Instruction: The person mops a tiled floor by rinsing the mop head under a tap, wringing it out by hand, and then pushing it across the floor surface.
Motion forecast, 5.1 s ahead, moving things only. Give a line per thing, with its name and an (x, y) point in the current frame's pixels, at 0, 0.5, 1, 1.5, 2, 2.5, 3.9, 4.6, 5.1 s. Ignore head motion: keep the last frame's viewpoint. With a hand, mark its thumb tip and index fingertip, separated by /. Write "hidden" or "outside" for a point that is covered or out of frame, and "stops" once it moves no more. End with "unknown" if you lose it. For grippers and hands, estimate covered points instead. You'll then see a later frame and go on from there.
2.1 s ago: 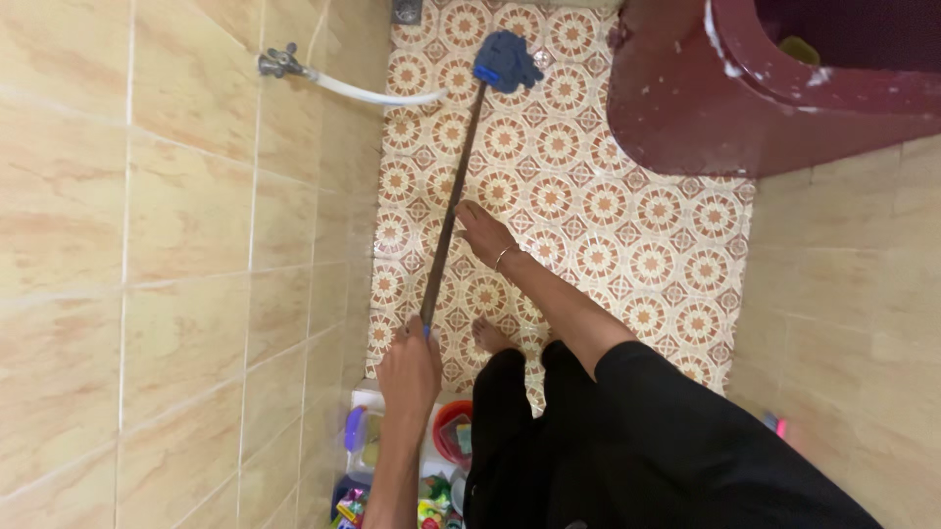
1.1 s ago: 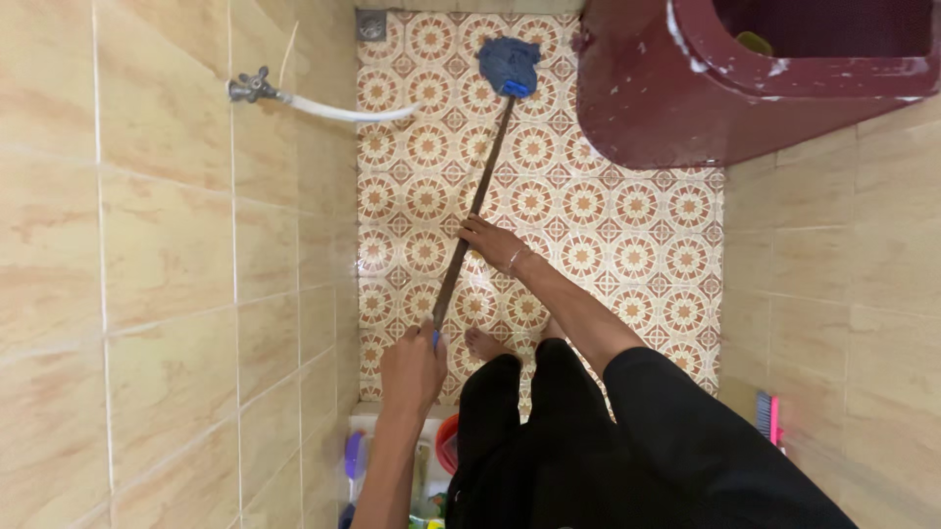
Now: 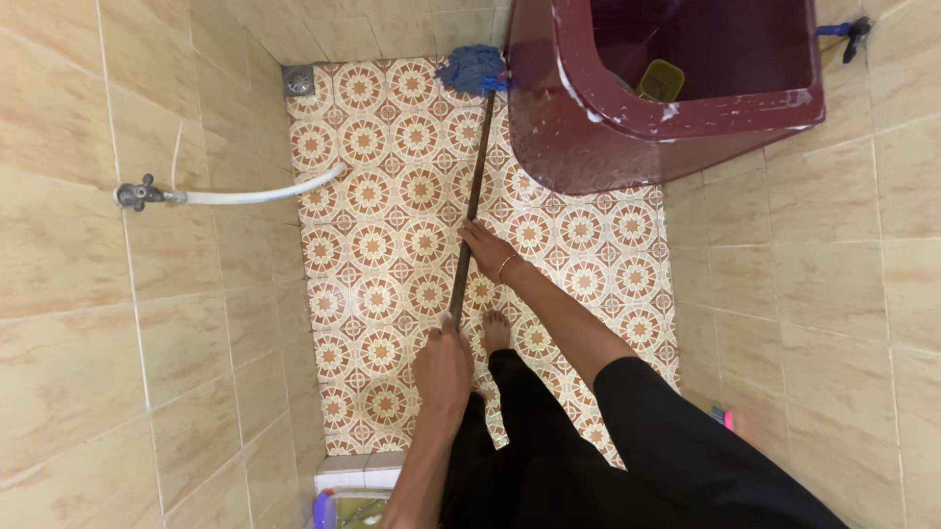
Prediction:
blue mop with wooden handle: (478, 176) (451, 206) (423, 259) (400, 283) (448, 236) (451, 222) (481, 179) (485, 175) (496, 197)
left hand: (461, 332)/(444, 318) (416, 392)/(400, 377) (384, 469)/(364, 439) (348, 525)/(329, 462) (425, 409)/(408, 379) (435, 391)/(420, 363) (490, 355)/(473, 326) (502, 333)/(479, 303) (503, 375)/(483, 346)
right hand: (476, 252)/(460, 229) (443, 286)/(431, 274) (424, 299)/(409, 286) (402, 302)/(387, 291) (454, 292)/(435, 269) (455, 295)/(440, 267) (490, 271)/(469, 235) (494, 263)/(474, 224) (504, 291)/(484, 256)

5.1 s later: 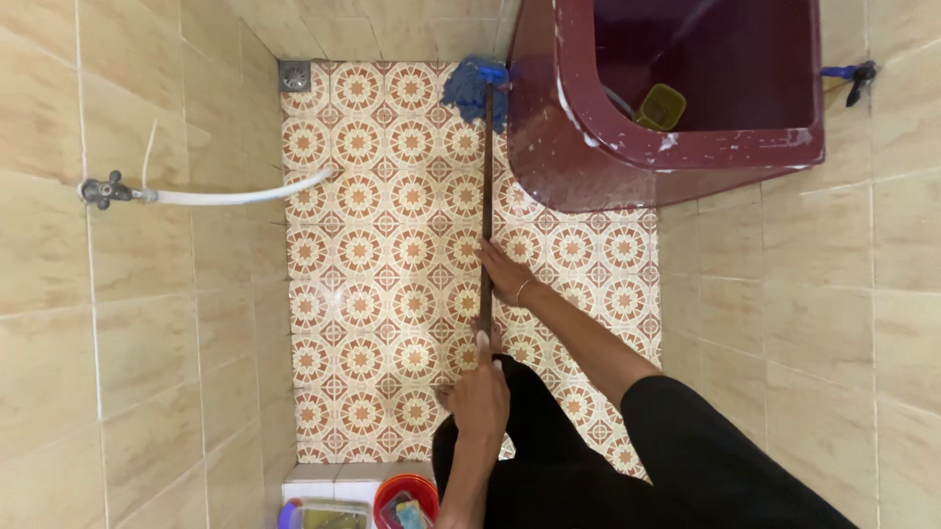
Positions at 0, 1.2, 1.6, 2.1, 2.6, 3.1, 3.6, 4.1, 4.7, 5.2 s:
blue mop with wooden handle: (488, 191) (500, 167) (505, 186) (504, 172) (500, 194) (503, 175) (498, 228) (497, 189) (498, 156) (496, 189)
left hand: (496, 366)/(476, 338) (525, 318)/(511, 295) (535, 356)/(511, 329) (533, 325)/(512, 303) (533, 365)/(508, 336) (534, 333)/(511, 308) (521, 426)/(499, 393) (522, 351)/(501, 323) (527, 311)/(505, 285) (498, 326)/(478, 302)
right hand: (497, 286)/(477, 252) (514, 253)/(495, 221) (524, 280)/(499, 248) (518, 255)/(497, 223) (520, 290)/(494, 257) (518, 266)/(498, 234) (508, 330)/(485, 295) (510, 279)/(489, 244) (517, 253)/(493, 221) (495, 280)/(486, 240)

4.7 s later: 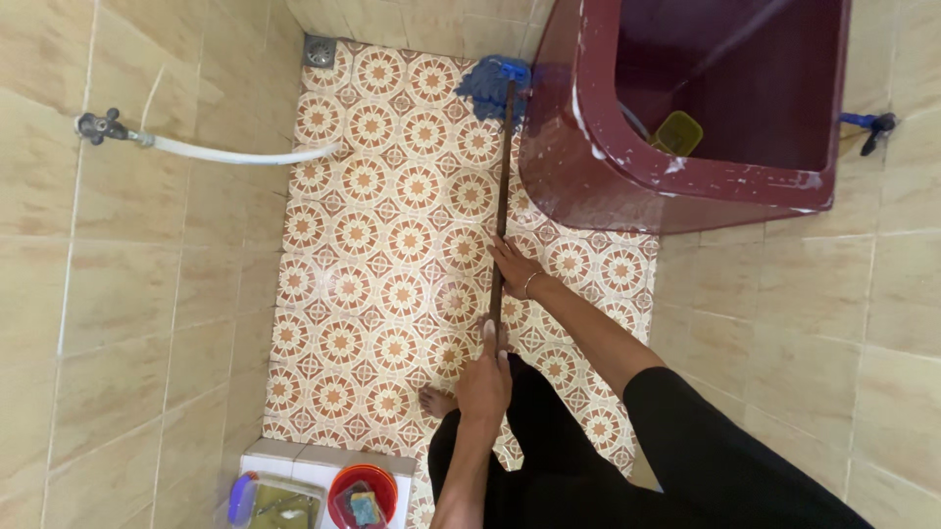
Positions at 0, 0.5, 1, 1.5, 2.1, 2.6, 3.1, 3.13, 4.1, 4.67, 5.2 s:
blue mop with wooden handle: (504, 185) (496, 221) (499, 300) (510, 288) (534, 244) (530, 265) (502, 324) (502, 321) (488, 262) (471, 307) (480, 230)
left hand: (506, 353)/(488, 322) (473, 365)/(457, 336) (475, 471)/(458, 437) (496, 443)/(483, 411) (530, 368)/(519, 350) (515, 411)/(496, 390) (495, 494)/(466, 475) (497, 489)/(473, 471) (487, 405)/(477, 411) (481, 478)/(467, 481) (509, 375)/(499, 389)
right hand: (508, 284)/(489, 247) (480, 310)/(478, 267) (481, 386)/(480, 343) (505, 384)/(494, 346) (531, 326)/(521, 289) (520, 364)/(510, 323) (512, 442)/(488, 398) (513, 438)/(490, 394) (511, 374)/(481, 339) (482, 366)/(461, 354) (501, 287)/(488, 283)

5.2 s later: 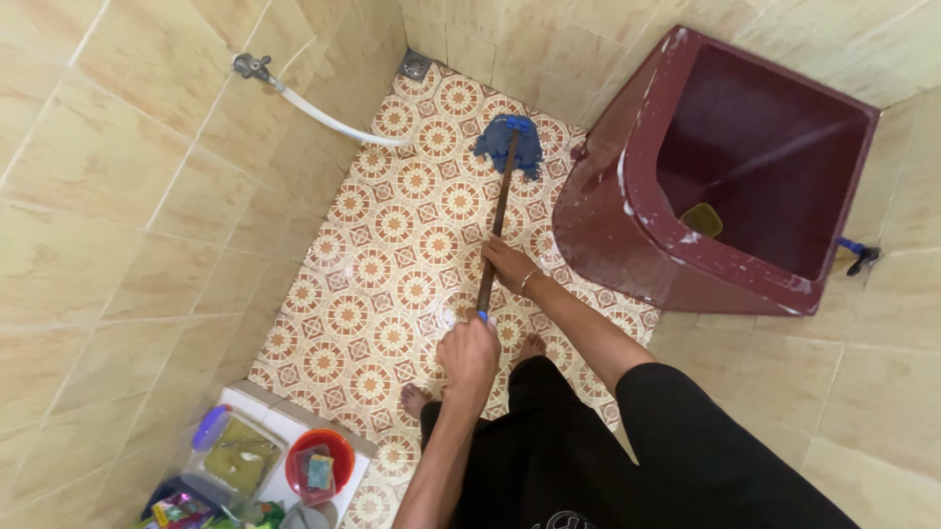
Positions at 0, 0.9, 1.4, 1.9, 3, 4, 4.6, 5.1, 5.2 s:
blue mop with wooden handle: (501, 206) (483, 201) (466, 203) (479, 167) (484, 171) (500, 137) (484, 145) (461, 167) (458, 163)
left hand: (490, 319)/(476, 332) (466, 336)/(451, 312) (458, 326)/(447, 336) (476, 282)/(467, 285) (479, 302)/(473, 307) (507, 254)/(489, 234) (491, 272)/(476, 251) (468, 295)/(453, 278) (471, 291)/(457, 274)
right hand: (495, 267)/(486, 260) (470, 287)/(454, 267) (459, 283)/(443, 267) (471, 252)/(463, 234) (479, 263)/(465, 247) (494, 229)/(483, 213) (485, 239)/(471, 225) (465, 260)/(451, 247) (467, 254)/(452, 240)

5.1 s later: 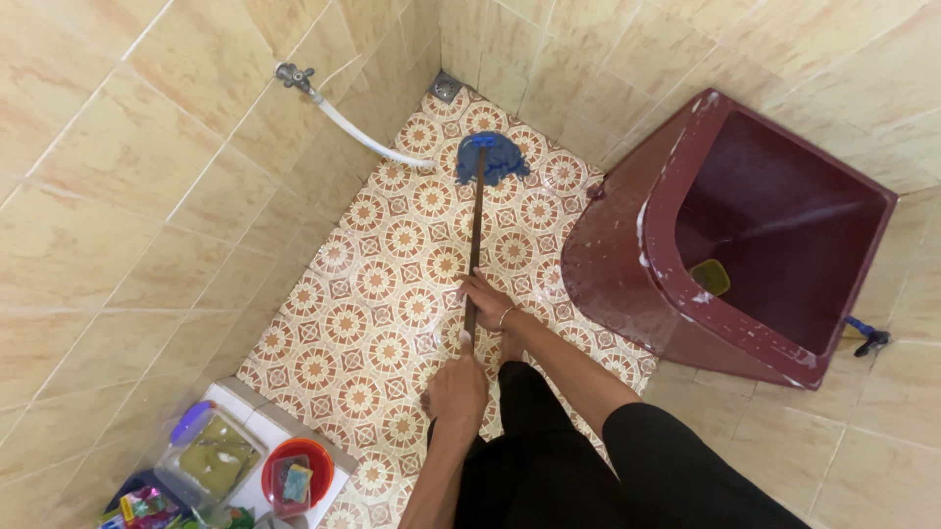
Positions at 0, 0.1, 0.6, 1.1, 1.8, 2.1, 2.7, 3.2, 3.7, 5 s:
blue mop with wooden handle: (478, 226) (475, 223) (494, 181) (500, 169) (482, 195) (481, 184) (489, 150) (488, 162) (476, 199) (493, 128)
left hand: (471, 359)/(457, 339) (474, 355)/(462, 334) (515, 294)/(488, 271) (515, 285)/(498, 260) (483, 329)/(469, 299) (490, 310)/(476, 285) (521, 267)/(494, 240) (502, 290)/(484, 261) (475, 334)/(465, 300) (549, 242)/(510, 213)
right hand: (471, 316)/(459, 301) (473, 310)/(460, 294) (493, 267)/(484, 250) (503, 250)/(493, 240) (483, 281)/(469, 269) (485, 269)/(472, 259) (487, 228)/(484, 223) (487, 246)/(479, 236) (469, 283)/(463, 274) (500, 208)/(495, 200)

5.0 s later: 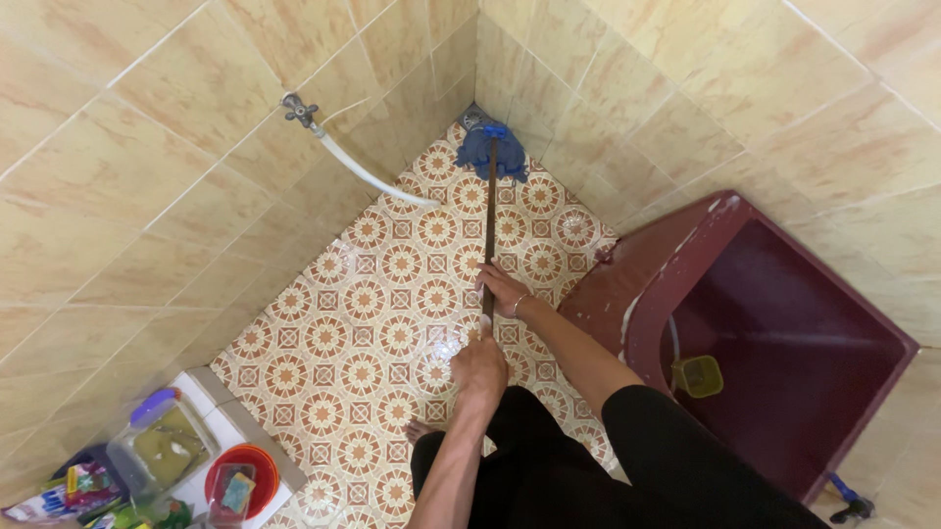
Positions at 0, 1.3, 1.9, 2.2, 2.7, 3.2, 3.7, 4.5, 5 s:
blue mop with wooden handle: (491, 219) (467, 268) (472, 234) (469, 241) (459, 269) (470, 263) (482, 264) (442, 321) (441, 318)
left hand: (506, 364)/(477, 318) (465, 425)/(452, 389) (492, 384)/(466, 350) (486, 389)/(466, 357) (476, 422)/(455, 393) (509, 394)/(483, 376) (523, 401)/(506, 374) (480, 492)/(457, 463) (478, 478)/(467, 465)
right hand: (480, 295)/(476, 287) (470, 355)/(456, 343) (483, 322)/(466, 313) (474, 327)/(463, 319) (466, 352)/(453, 346) (481, 343)/(473, 333) (500, 341)/(490, 331) (469, 399)/(452, 395) (465, 392)/(453, 387)

